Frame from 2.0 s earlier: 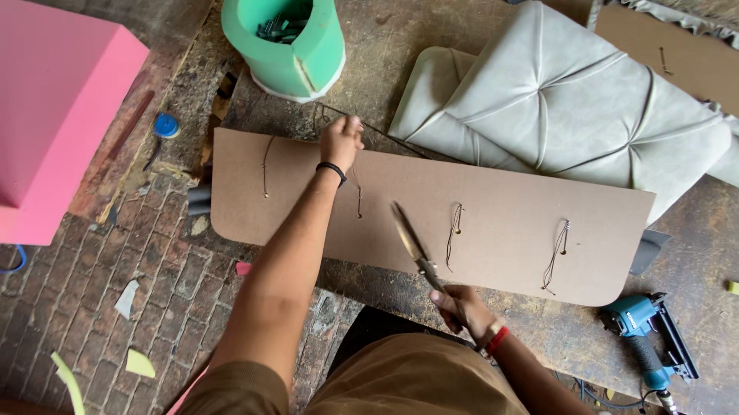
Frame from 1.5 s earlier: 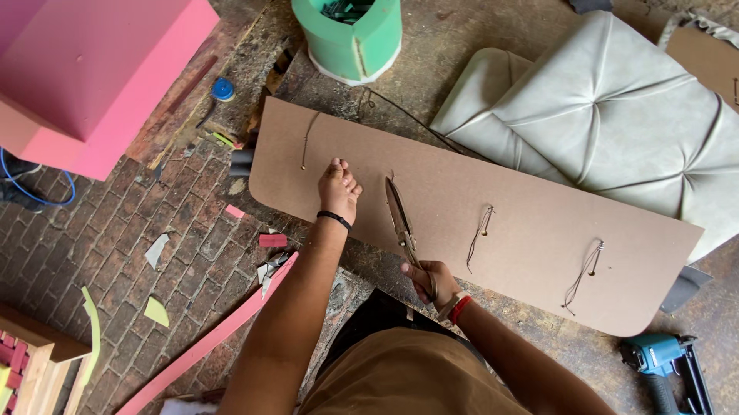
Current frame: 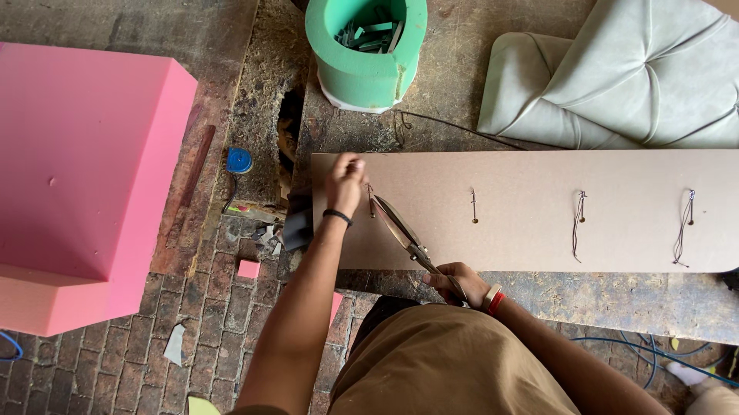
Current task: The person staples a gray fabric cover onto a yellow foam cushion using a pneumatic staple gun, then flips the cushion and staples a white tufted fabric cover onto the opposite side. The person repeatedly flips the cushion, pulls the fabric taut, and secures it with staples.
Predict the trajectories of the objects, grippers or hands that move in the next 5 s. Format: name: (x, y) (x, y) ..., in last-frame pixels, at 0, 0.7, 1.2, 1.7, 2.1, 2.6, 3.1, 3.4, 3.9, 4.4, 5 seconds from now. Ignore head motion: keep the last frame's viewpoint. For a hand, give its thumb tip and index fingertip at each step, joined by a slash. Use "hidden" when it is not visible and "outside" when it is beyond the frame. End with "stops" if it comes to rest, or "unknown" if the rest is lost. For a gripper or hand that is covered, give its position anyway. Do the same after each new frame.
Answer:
large metal scissors: (417, 251) (441, 250) (596, 295) (584, 270) (594, 270) (678, 296) (669, 277) (658, 267) (654, 267) outside outside
bunch of dark thread ends: (361, 171) (360, 181) (534, 218) (501, 211) (503, 213) (587, 219) (576, 215) (576, 215) (576, 218) (404, 242) hidden
left hand: (361, 158)/(365, 161) (371, 197)/(368, 193) (546, 219)/(523, 205) (495, 201)/(499, 213) (499, 213)/(496, 216) (591, 180)/(582, 185) (585, 196)/(581, 200) (580, 194)/(577, 200) (576, 199)/(574, 204) (392, 238)/(389, 237) (331, 353)/(316, 366)
right hand: (424, 278)/(438, 290) (440, 279)/(456, 293) (560, 316)/(562, 333) (545, 288)/(551, 303) (551, 289)/(557, 304) (616, 306)/(615, 326) (607, 288)/(604, 306) (596, 281)/(598, 297) (592, 285)/(593, 299) (703, 192)/(699, 204) (624, 144)/(626, 137)

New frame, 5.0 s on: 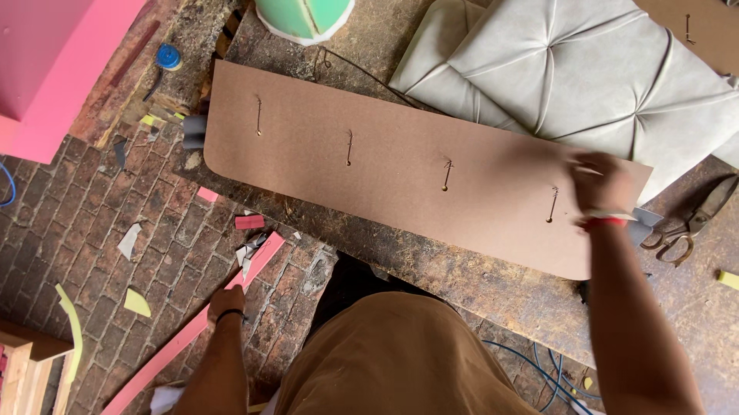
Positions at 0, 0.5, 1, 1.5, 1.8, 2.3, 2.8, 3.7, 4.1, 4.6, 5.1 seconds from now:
foam cushion board with tufted fabric cover: (410, 167) (422, 181) (393, 192) (395, 229) (392, 234) (397, 238) (385, 244) (374, 247) (384, 243) (395, 257) (397, 259)
left hand: (240, 283)/(226, 292) (253, 202)/(249, 195) (317, 192)/(340, 165) (317, 253)/(328, 224) (354, 186)/(358, 144) (310, 285)/(318, 275) (376, 222)/(378, 194) (425, 188)/(438, 170) (455, 284)/(478, 281) (484, 236)/(475, 216) (501, 212)/(495, 198)
right hand: (569, 162)/(575, 156) (455, 159)/(479, 129) (460, 221)/(482, 222) (403, 297)/(412, 282) (405, 288)/(417, 274) (398, 291)/(433, 270) (400, 299)/(399, 306) (411, 301)/(425, 304) (478, 291)/(474, 286) (427, 314)/(423, 316) (433, 326)/(437, 322)

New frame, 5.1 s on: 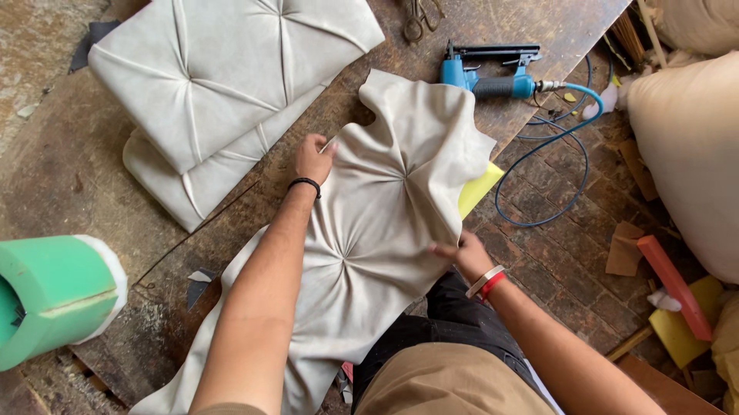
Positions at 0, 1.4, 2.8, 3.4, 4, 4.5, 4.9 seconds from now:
foam cushion board with tufted fabric cover: (335, 265) (323, 246) (305, 248) (295, 254) (293, 267) (325, 250) (313, 258)
left hand: (339, 139)/(328, 139) (330, 349)/(299, 330) (307, 332)/(305, 334) outside/(232, 414) outside (312, 285)/(311, 283) (337, 359)/(335, 354)
right hand: (433, 239)/(435, 231) (247, 269)/(211, 238) (192, 286)/(198, 272) (142, 337)/(145, 328) (223, 274)/(214, 268) (406, 274)/(412, 279) (350, 298)/(361, 300)

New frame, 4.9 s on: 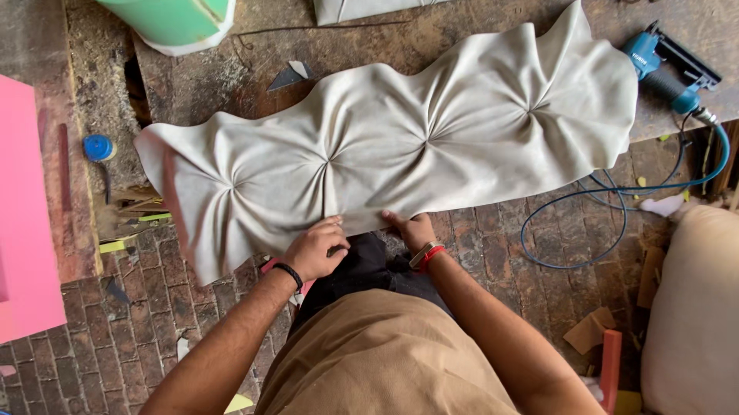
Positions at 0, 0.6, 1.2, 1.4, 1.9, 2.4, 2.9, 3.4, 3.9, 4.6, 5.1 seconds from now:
foam cushion board with tufted fabric cover: (381, 156) (395, 174) (396, 178) (394, 177) (399, 173) (394, 175) (391, 176) (388, 173) (388, 175) (381, 173) (382, 172)
left hand: (347, 251)/(347, 246) (350, 202)/(352, 191) (357, 209)/(360, 197) (359, 202)/(356, 199) (384, 208)/(393, 198) (418, 191)/(430, 190) (408, 200)/(426, 189) (318, 240)/(322, 246) (368, 226)/(373, 215) (396, 230)/(411, 230) (391, 243)/(395, 236)
right hand: (384, 213)/(388, 223) (383, 228)/(384, 227) (389, 238)/(388, 237) (393, 238)/(392, 239) (388, 240)/(392, 241) (401, 242)/(402, 241) (402, 238)/(409, 236) (404, 231)/(413, 228) (403, 229)/(410, 227) (403, 242)/(405, 245) (403, 239)/(406, 243)

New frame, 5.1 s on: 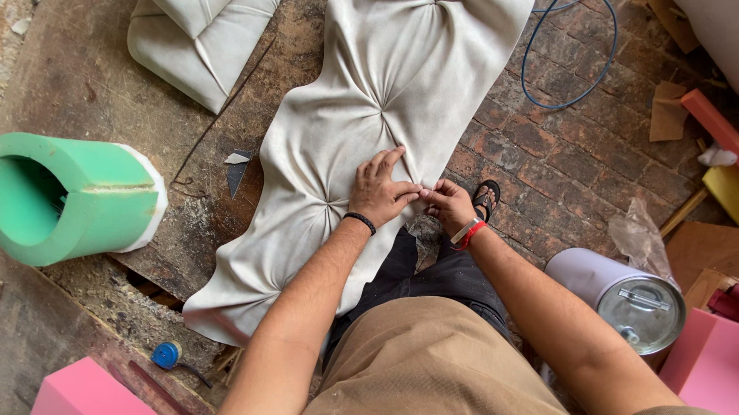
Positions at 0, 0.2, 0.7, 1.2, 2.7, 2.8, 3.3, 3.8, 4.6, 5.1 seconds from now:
blue pneumatic staple gun: hidden hidden hidden outside outside outside (377, 25) (317, 77) outside outside
foam cushion board with tufted fabric cover: (356, 156) (357, 156) (352, 152) (338, 138) (284, 107) (287, 107) (280, 117) (282, 117) (298, 112) (345, 167)
left hand: (416, 199)/(414, 191) (416, 196)/(412, 192) (408, 194)/(386, 160) (351, 247)/(338, 196) (281, 119)/(239, 74) (279, 123)/(236, 78) (275, 119)/(234, 75) (277, 112)/(238, 51) (317, 133)/(275, 92) (391, 200)/(369, 167)
right hand: (423, 188)/(428, 188) (422, 188)/(430, 190) (409, 188)/(414, 192) (398, 170)/(403, 175) outside outside (394, 80)/(388, 64) (342, 116)/(343, 109) outside outside

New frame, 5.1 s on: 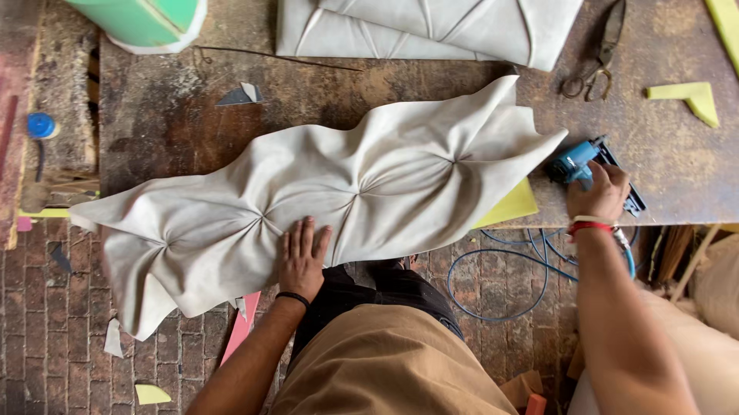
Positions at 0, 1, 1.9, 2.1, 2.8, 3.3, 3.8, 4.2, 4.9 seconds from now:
blue pneumatic staple gun: (591, 171) (594, 206) stops
foam cushion board with tufted fabric cover: (318, 202) (331, 215) (331, 215) (331, 217) (347, 213) (344, 219) (333, 214) (330, 214) (327, 213)
left hand: (315, 253)/(329, 221) (374, 240)/(387, 220) (381, 228)/(378, 229) (396, 253)/(398, 243) (433, 218)/(451, 212) (433, 213)/(450, 213) (400, 238)/(415, 230) (388, 240)/(385, 240) (388, 242)/(384, 243)
right hand: (574, 179)/(590, 159) (410, 236)/(420, 254) (432, 258)/(439, 256) (432, 258)/(438, 256) (497, 250)/(514, 258) (421, 254)/(445, 253) (432, 257)/(437, 255) (409, 269)/(425, 262) (413, 275)/(424, 268)

